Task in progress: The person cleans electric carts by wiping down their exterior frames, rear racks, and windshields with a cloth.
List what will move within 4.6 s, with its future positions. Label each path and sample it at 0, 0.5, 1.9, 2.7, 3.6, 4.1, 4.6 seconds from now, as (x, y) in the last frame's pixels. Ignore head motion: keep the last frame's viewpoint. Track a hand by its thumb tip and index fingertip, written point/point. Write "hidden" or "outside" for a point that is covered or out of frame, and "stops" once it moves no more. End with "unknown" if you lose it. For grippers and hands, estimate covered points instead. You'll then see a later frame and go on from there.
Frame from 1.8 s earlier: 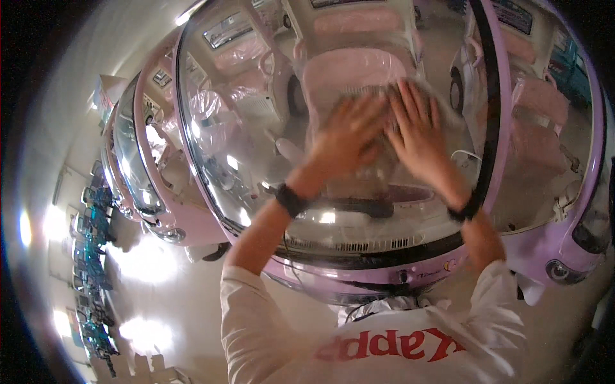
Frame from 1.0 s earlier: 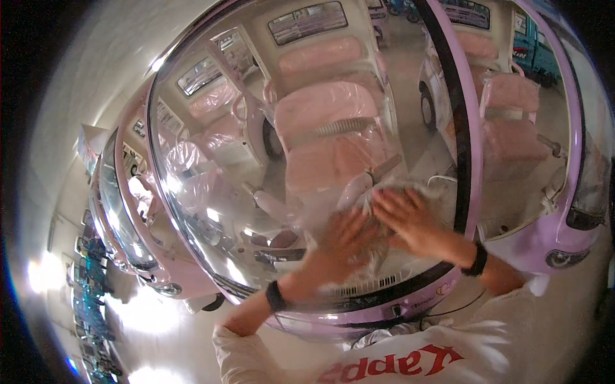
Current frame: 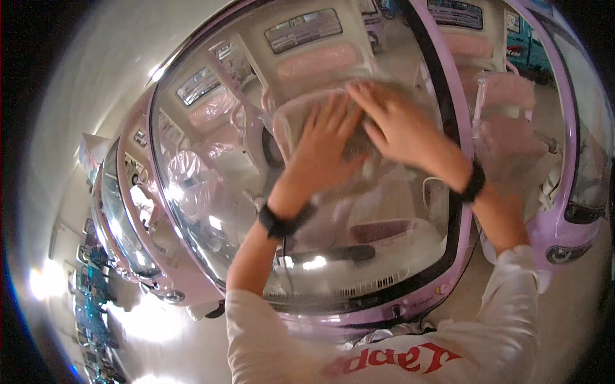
grey cleaning cloth: (357, 136) (368, 146) (337, 33) (325, 5) (423, 151) (413, 258) (307, 213)
left hand: (365, 141)/(361, 97) (364, 142)/(366, 96) (335, 29)/(321, 6) (332, 12)/outside (458, 164)/(463, 130) (441, 271)/(451, 246) (310, 217)/(279, 191)
right hand: (373, 112)/(362, 75) (387, 130)/(372, 87) (324, 21)/(330, 2) outside (455, 160)/(466, 134) (430, 257)/(450, 236) (286, 197)/(268, 173)

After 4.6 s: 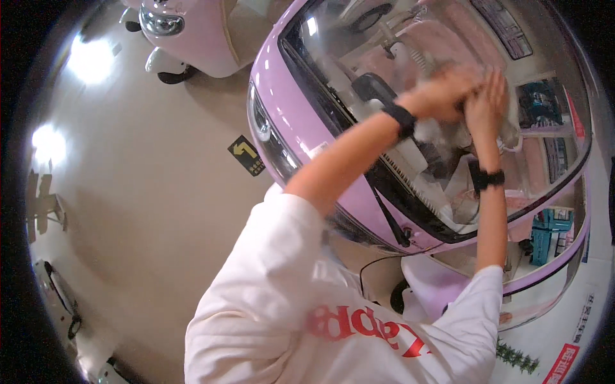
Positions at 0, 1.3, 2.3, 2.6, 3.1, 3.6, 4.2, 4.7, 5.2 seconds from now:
grey cleaning cloth: (466, 110) (482, 197) (432, 18) (331, 43) (474, 25) (561, 123) (569, 111) (530, 18) outside
left hand: (462, 114)/(483, 84) (477, 209)/(500, 200) (414, 20)/outside (307, 61)/(316, 34) (455, 28)/(470, 9) (560, 136)/(571, 135) (577, 132)/(582, 127) (546, 33)/(548, 24) outside
right hand: (468, 85)/(487, 69) (494, 202)/(513, 195) (420, 3)/outside (316, 43)/(321, 23) (481, 22)/(488, 14) (564, 137)/(571, 136) (574, 129)/(582, 129) (547, 32)/(554, 29) outside

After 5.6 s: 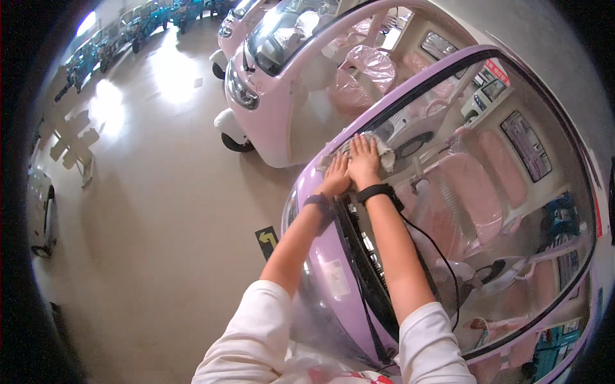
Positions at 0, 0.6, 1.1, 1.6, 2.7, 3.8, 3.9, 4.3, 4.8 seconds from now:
grey cleaning cloth: (360, 154) (406, 153) (535, 224) (527, 289) (419, 300) (128, 310) (120, 315) (110, 287) (76, 293)
left hand: (352, 168)/(348, 153) (402, 179)/(393, 151) (531, 258)/(547, 220) (520, 307)/(540, 284) (415, 326)/(427, 313) (129, 307)/(128, 298) (125, 309)/(125, 300) (111, 294)/(108, 285) (75, 298)/(73, 292)

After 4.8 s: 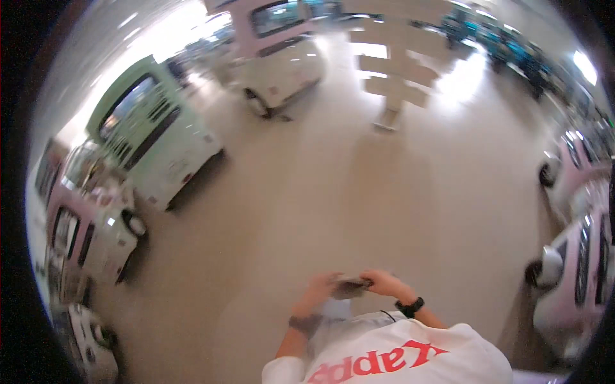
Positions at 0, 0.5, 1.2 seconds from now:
grey cleaning cloth: (349, 286) (347, 197) (317, 121)
left hand: (336, 284)/(337, 272) (200, 71)/(188, 43) (249, 15)/(225, 9)
right hand: (365, 287)/(358, 279) (342, 203)/(338, 201) (319, 125)/(316, 125)

